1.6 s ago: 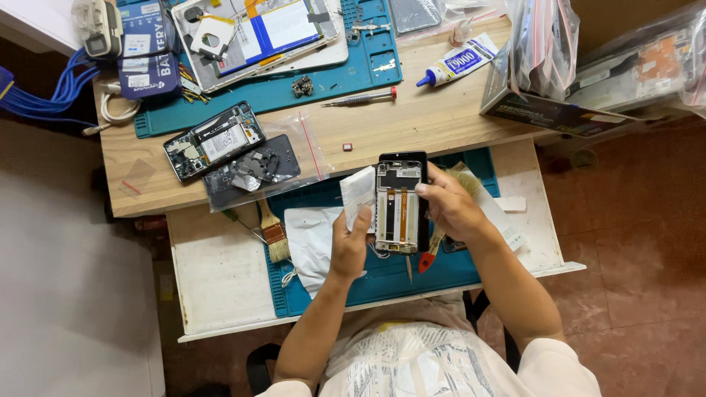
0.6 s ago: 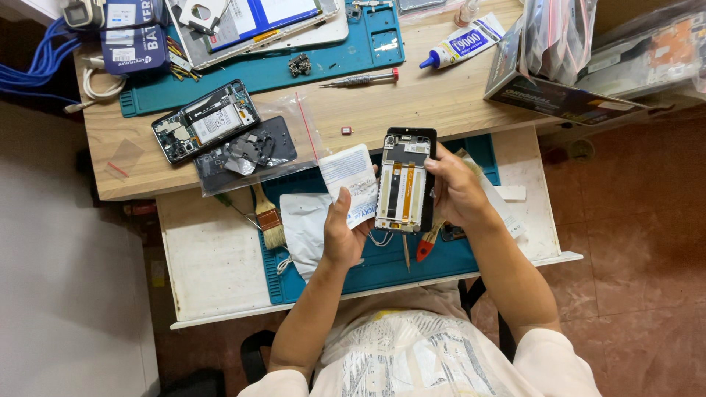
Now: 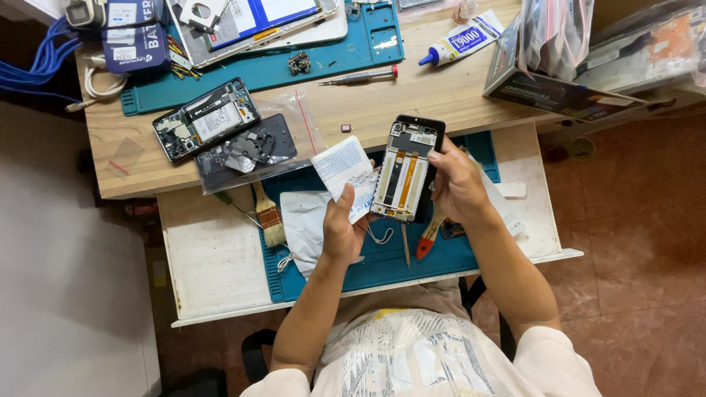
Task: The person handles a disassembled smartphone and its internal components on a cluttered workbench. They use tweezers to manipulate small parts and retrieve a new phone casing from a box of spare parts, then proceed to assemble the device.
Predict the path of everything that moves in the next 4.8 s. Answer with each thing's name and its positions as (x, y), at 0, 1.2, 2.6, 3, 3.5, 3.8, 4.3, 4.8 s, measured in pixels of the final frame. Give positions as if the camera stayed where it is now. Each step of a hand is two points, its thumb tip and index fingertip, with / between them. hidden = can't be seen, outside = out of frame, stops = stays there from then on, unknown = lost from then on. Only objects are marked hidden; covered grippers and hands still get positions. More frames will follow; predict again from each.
phone frame with orange flex cables: (403, 172) (362, 180) (341, 171) (341, 171) (351, 175) (357, 178) (354, 182) (356, 184)
black phone screen panel: (427, 165) (405, 176) (389, 164) (387, 162) hidden hidden hidden hidden
white printed packet: (345, 176) (339, 177) (321, 185) (321, 187) (330, 182) (326, 177) stops
left hand: (347, 188)/(367, 166) (350, 204)/(371, 193) (374, 192)/(362, 175) (374, 198)/(357, 171) (360, 195)/(374, 169) (330, 186)/(379, 167) (323, 179)/(369, 162) (323, 177)/(370, 168)
right hand: (430, 154)/(417, 128) (424, 165)/(411, 139) (400, 183)/(406, 141) (412, 164)/(405, 142) (371, 210)/(377, 178) (356, 232)/(361, 195) (400, 190)/(397, 178) (396, 188)/(391, 175)

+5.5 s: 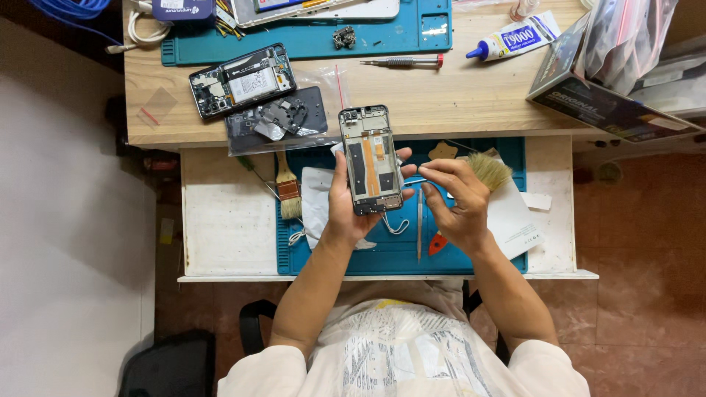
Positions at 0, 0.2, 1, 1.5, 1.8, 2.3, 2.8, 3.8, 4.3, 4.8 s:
phone frame with orange flex cables: (371, 160) (376, 163) (436, 201) (446, 222) (479, 223) outside outside hidden hidden hidden
white printed packet: (336, 150) (342, 150) (404, 180) (416, 196) (443, 204) hidden hidden hidden hidden hidden
left hand: (338, 150)/(386, 138) (344, 154)/(393, 144) (404, 185)/(450, 199) (415, 195)/(456, 227) (400, 185)/(459, 201) (422, 209)/(454, 193) (426, 212)/(452, 192) stops
right hand: (424, 181)/(420, 169) (424, 182)/(420, 169) (450, 164)/(457, 154) (453, 208)/(445, 166) (486, 217)/(489, 199) outside outside outside outside outside

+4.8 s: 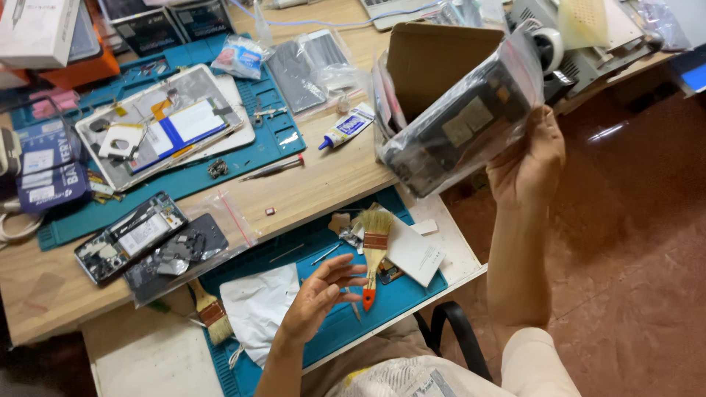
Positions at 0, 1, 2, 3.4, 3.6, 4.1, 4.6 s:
clear zip bag with red seal: (461, 119) (352, 230) (306, 281) (291, 303) (290, 300) (297, 256) (289, 257)
black phone casing with screen: (458, 125) (352, 229) (319, 286) (298, 306) (296, 305) (314, 243) (326, 233)
left hand: (337, 285)/(351, 256) (312, 267)/(328, 263) (277, 261)/(299, 241) (262, 284)/(274, 231) (262, 283)/(273, 232) (267, 268)/(280, 249) (267, 263)/(279, 253)
right hand: (539, 110)/(527, 103) (402, 203)/(393, 202) (334, 320)/(314, 293) (314, 313)/(312, 306) (314, 309)/(312, 302) (337, 227)/(336, 234) (365, 199)/(361, 209)

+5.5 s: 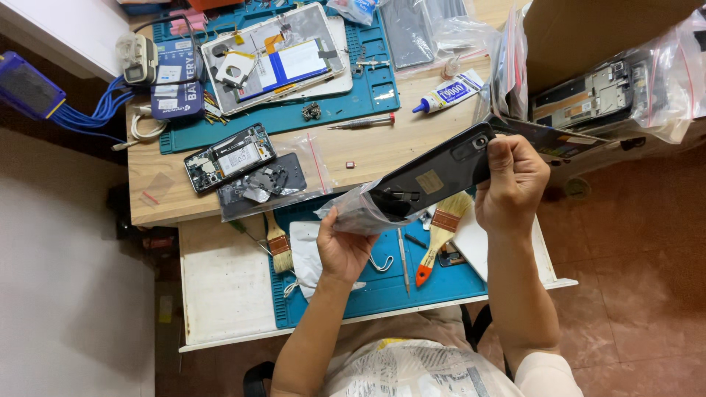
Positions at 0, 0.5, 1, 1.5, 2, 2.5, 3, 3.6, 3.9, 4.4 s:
clear zip bag with red seal: (360, 211) (351, 213) (357, 244) (352, 246) (356, 243) (354, 233) (348, 230) (349, 234) (349, 232) (342, 230)
black phone casing with screen: (432, 176) (422, 193) (358, 270) (360, 272) (363, 269) (366, 257) (365, 254) (363, 257) (362, 259) (382, 293)
left hand: (334, 207)/(350, 204) (333, 208)/(348, 205) (324, 212)/(351, 194) (321, 210)/(341, 193) (324, 209)/(340, 194) (326, 207)/(346, 203) (319, 206)/(343, 205) (308, 208)/(340, 201) (305, 207)/(339, 201) (298, 206)/(331, 201)
right hand: (502, 140)/(488, 159) (484, 172)/(472, 183) (369, 315)/(368, 311) (378, 300)/(375, 277) (376, 288)/(379, 280) (384, 247)/(372, 247) (383, 248)/(372, 256) (378, 267)/(378, 270) (386, 279)/(391, 282) (437, 334)/(435, 323)

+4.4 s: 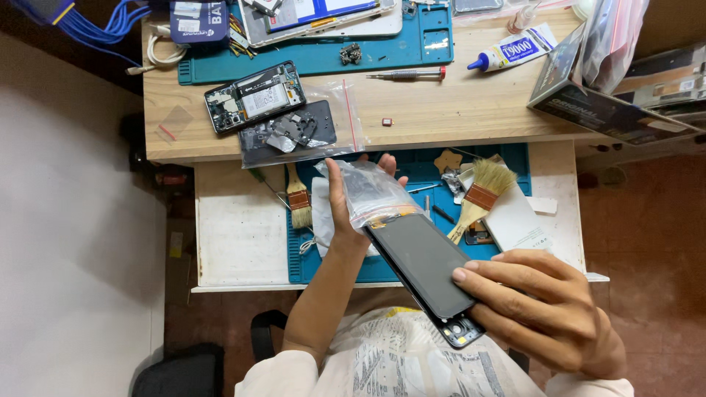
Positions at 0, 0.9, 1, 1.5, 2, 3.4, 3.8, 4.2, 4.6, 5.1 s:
clear zip bag with red seal: (372, 193) (368, 221) (368, 224) (377, 233) (377, 231) (367, 208) (373, 202) (368, 201) (358, 201) (360, 203)
black phone casing with screen: (424, 272) (525, 224) (519, 221) (510, 203) (510, 196) (532, 299) (498, 311) (497, 287) (478, 121) (464, 116)
phone chassis with circuit board: hidden (369, 214) (369, 217) (382, 226) (383, 223) (365, 206) (371, 201) (367, 200) (355, 199) (359, 199)
left hand: (327, 161)/(363, 160) (321, 174)/(380, 148) (323, 176)/(384, 146) (343, 189)/(415, 171) (346, 186)/(409, 159) (316, 168)/(362, 159) (320, 161)/(367, 164) (314, 162)/(360, 163) (304, 155)/(357, 158) (311, 155)/(358, 158)
right hand: (487, 327)/(480, 313) (558, 258)/(578, 261) (554, 255)/(571, 259) (549, 232)/(558, 239) (546, 235)/(558, 235) (612, 361)/(594, 323) (572, 349)/(566, 334) (578, 359)/(561, 312) (519, 132)/(518, 132) (507, 129)/(526, 112)

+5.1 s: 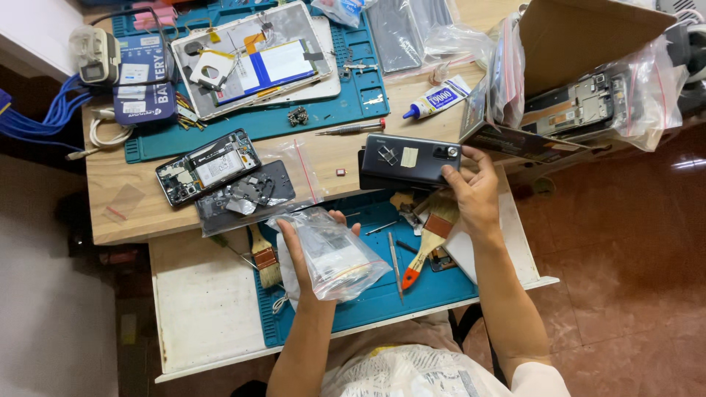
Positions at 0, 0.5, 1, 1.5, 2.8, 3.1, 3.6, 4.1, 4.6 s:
clear zip bag with red seal: (331, 255) (333, 255) (339, 252) (345, 226) (352, 231) (335, 230) (303, 224) (287, 220) (295, 219)
phone chassis with circuit board: (330, 251) (332, 251) (338, 249) (346, 226) (354, 225) (351, 229) (366, 238) stops
left hand: (277, 217)/(322, 212) (280, 216)/(326, 210) (287, 215)/(328, 207) (289, 200)/(334, 189) (276, 227)/(307, 185) (258, 230)/(289, 185) (216, 238)/(243, 190) (202, 237)/(233, 190) (219, 230)/(252, 185)
right hand: (448, 166)/(461, 150) (441, 182)/(459, 151) (450, 187)/(465, 160) (389, 241)/(389, 244) (374, 244)/(364, 235) (380, 246)/(366, 238) (390, 250)/(371, 242) (390, 252)/(372, 247) (391, 253)/(375, 247)

